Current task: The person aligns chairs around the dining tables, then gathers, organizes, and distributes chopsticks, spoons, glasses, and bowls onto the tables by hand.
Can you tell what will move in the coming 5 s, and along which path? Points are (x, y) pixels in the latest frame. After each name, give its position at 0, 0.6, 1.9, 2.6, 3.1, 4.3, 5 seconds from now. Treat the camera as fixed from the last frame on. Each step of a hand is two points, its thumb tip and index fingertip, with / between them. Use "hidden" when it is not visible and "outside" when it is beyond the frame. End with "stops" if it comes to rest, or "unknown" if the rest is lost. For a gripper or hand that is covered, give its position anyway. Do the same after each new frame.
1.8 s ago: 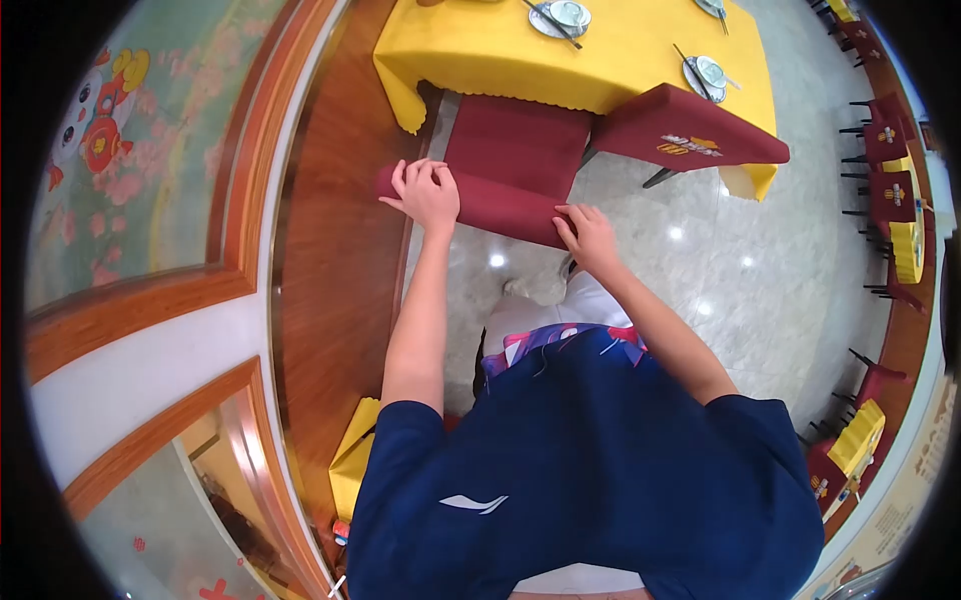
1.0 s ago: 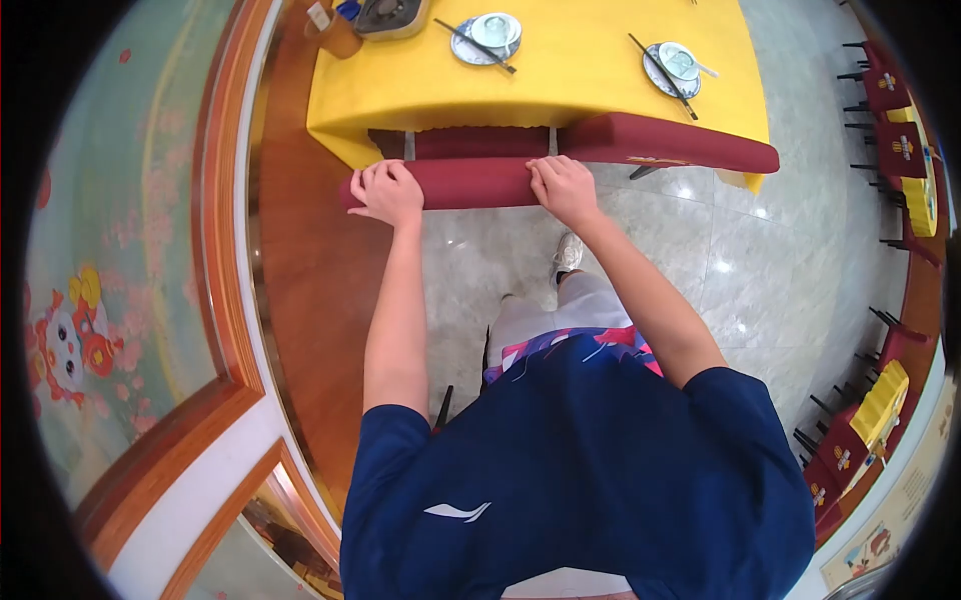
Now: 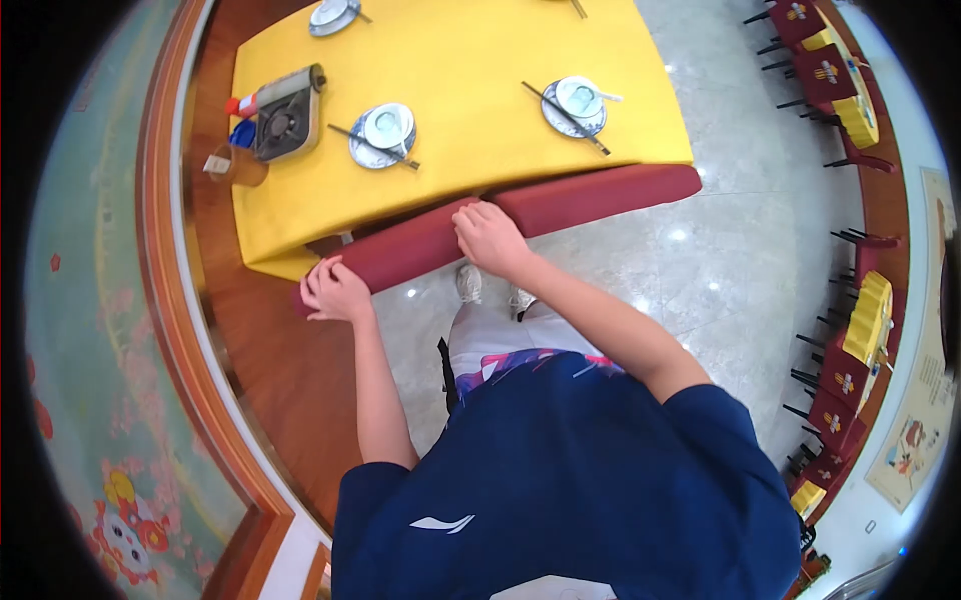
maroon covered chair: (399, 250) (402, 254) (415, 233) stops
left hand: (335, 265)/(341, 261) (536, 194)/(532, 195) (704, 162)/(697, 156) (691, 107)/(674, 101) (636, 36)/(620, 47) outside outside
right hand: (461, 233)/(464, 224) (652, 301)/(649, 294) (765, 242)/(762, 246) (769, 145)/(764, 146) (725, 25)/(721, 27) outside outside

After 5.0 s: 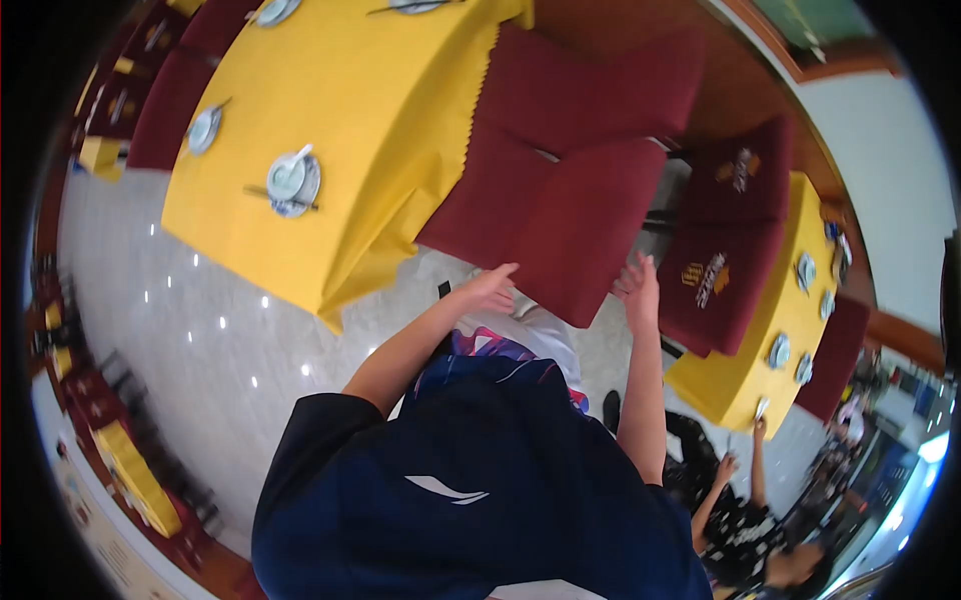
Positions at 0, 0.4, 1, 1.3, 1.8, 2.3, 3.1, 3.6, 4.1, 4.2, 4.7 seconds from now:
maroon covered chair: (563, 225) (559, 227) (531, 207) (481, 186) (437, 175) (438, 164) stops
maroon covered chair: (586, 90) (586, 90) (586, 90) (586, 90) (586, 90) (586, 90) (618, 93) (581, 67) (535, 39) stops
left hand: (514, 263)/(511, 287) (537, 262)/(554, 282) (505, 266)/(508, 252) (430, 247)/(424, 244) (390, 232)/(388, 227) (560, 121)/(542, 119) (634, 104)/(638, 113) (596, 64)/(576, 55) (515, 25)/(505, 26) (504, 21)/(497, 25) (497, 19)/(488, 23)
right hand: (648, 257)/(635, 253) (622, 186)/(623, 180) (576, 160)/(581, 161) (508, 145)/(513, 148) (449, 118)/(466, 121) (673, 28)/(668, 25) (672, 20)/(669, 21) outside/(629, 1) outside outside outside

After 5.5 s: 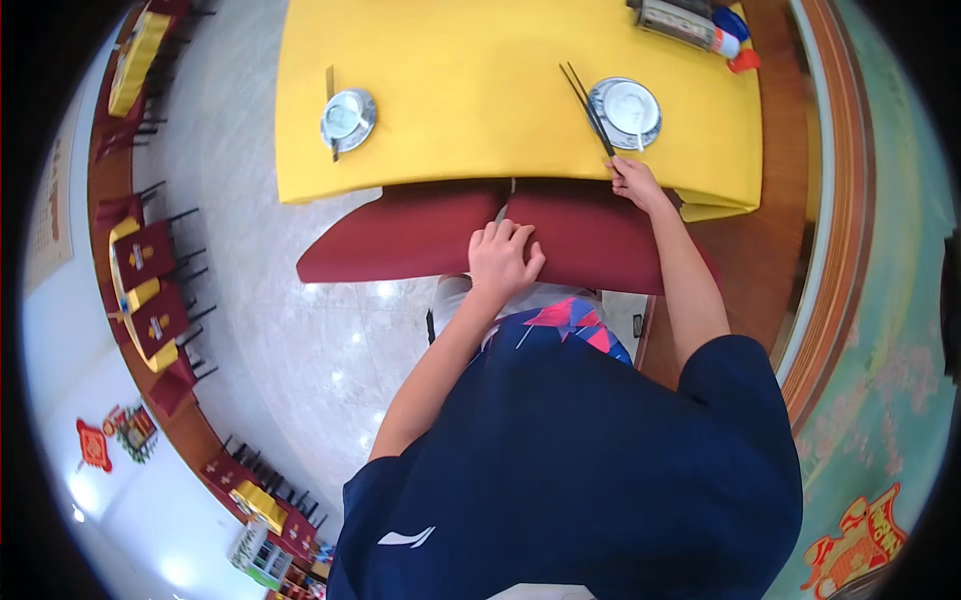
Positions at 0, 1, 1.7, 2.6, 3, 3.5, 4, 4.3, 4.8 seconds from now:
black chopsticks: (589, 112) (282, 338) (208, 266) (181, 150) (192, 90) (208, 19) outside outside outside
black chopsticks: (332, 112) (332, 112) (325, 110) (195, 144) (187, 86) hidden hidden hidden hidden
left hand: (535, 244)/(530, 231) (265, 340)/(270, 325) (197, 260)/(207, 248) (165, 149)/(177, 137) (177, 86)/(191, 78) (196, 17)/(207, 16) outside outside unknown
right hand: (614, 158)/(607, 169) (287, 262)/(294, 263) (317, 151)/(333, 147) (190, 160)/(193, 162) (179, 116)/(183, 117) (185, 41)/(185, 47) outside outside outside

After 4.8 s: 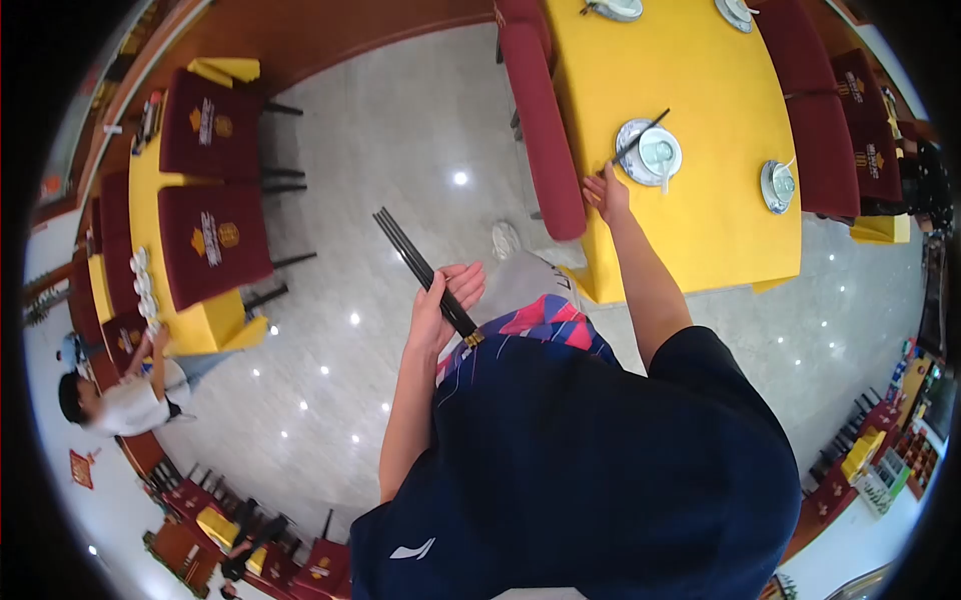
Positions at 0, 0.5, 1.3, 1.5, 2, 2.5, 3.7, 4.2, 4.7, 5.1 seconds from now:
black chopsticks: (428, 276) (387, 134) (370, 10) outside outside outside (357, 301) (421, 509) (442, 571) outside
black chopsticks: (638, 138) (646, 91) hidden hidden hidden hidden hidden hidden hidden hidden
left hand: (437, 269)/(464, 267) (396, 127)/(422, 128) (378, 8)/(399, 10) outside outside outside (325, 291)/(328, 298) (402, 502)/(393, 491) (433, 567)/(424, 557) (465, 599)/(457, 590)
right hand: (608, 164)/(596, 171) (602, 124)/(593, 129) outside/(457, 4) (574, 4)/(572, 15) (583, 6)/(576, 7) outside (307, 291)/(328, 291) (458, 554)/(473, 540) (451, 587)/(458, 582) outside

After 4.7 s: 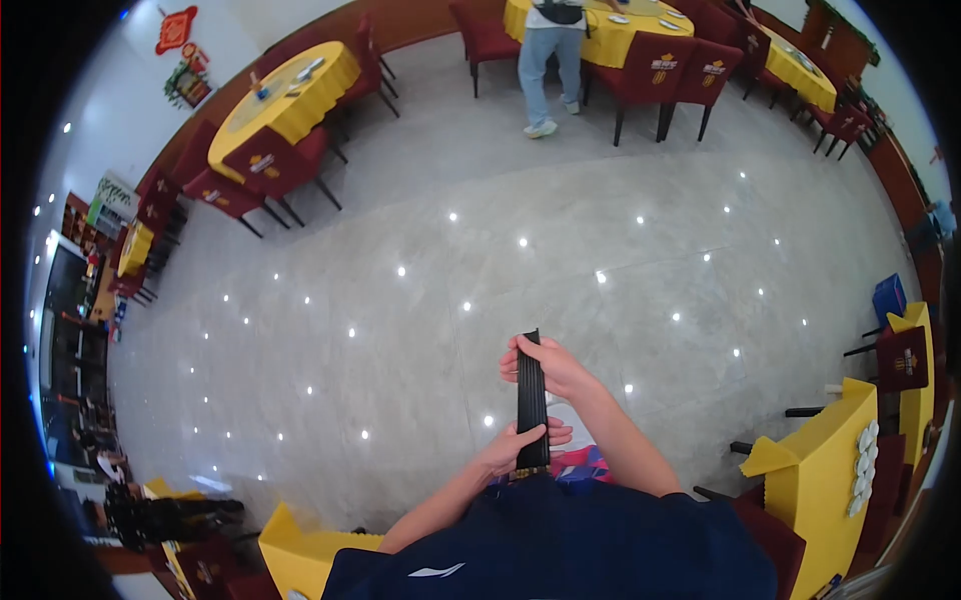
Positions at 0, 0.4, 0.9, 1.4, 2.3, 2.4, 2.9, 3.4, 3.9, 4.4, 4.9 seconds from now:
black chopsticks: (532, 402) (477, 271) (393, 158) (370, 117) (308, 85) (304, 85) (298, 83) (288, 84) stops
left hand: (543, 426)/(559, 423) (498, 295)/(515, 298) (404, 161)/(418, 165) (371, 117)/(381, 122) (300, 77)/(305, 77) (296, 77)/(301, 78) (289, 82)/(292, 82) (282, 81)/(284, 83) (287, 88)/(285, 94) (284, 87)/(283, 94) (286, 108)/(290, 108)
right hand: (523, 335)/(511, 346) (453, 214)/(446, 231) (376, 139)/(373, 152) (360, 106)/(358, 114) (306, 83)/(307, 88) (304, 83)/(305, 87) (302, 76)/(306, 77) (293, 80)/(296, 80) (294, 89)/(296, 88) (291, 86)/(296, 83) (321, 77)/(326, 77)

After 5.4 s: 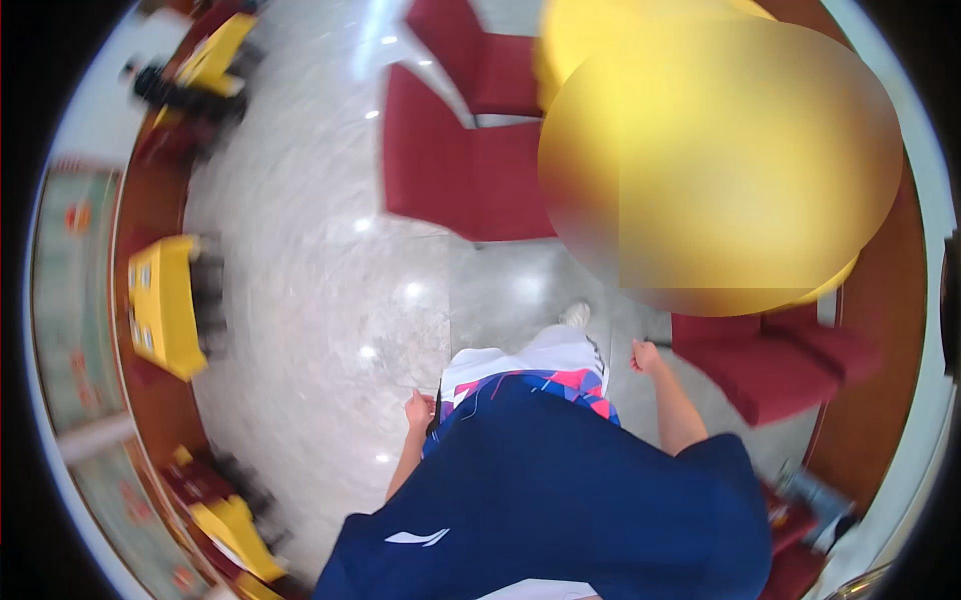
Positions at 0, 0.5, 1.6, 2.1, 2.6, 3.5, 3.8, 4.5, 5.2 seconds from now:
white ceramic soup spoon: hidden hidden (135, 336) (135, 336) (135, 336) (135, 336) (135, 336) (136, 337) (120, 363)
left hand: (415, 386)/(432, 397) (364, 427)/(373, 428) (280, 433)/(283, 432) (234, 448)/(236, 449) (210, 446)/(210, 449) (181, 446)/(181, 445) (165, 434)/(165, 433) (133, 392)/(134, 392) (121, 353)/(121, 352)
right hand: (630, 342)/(631, 360) (419, 341)/(424, 344) (201, 359)/(208, 357) (192, 361)/(198, 355) (182, 370)/(186, 369) (129, 394)/(129, 394) (128, 379)/(130, 380) (134, 343)/(138, 346) (121, 370)/(122, 372)

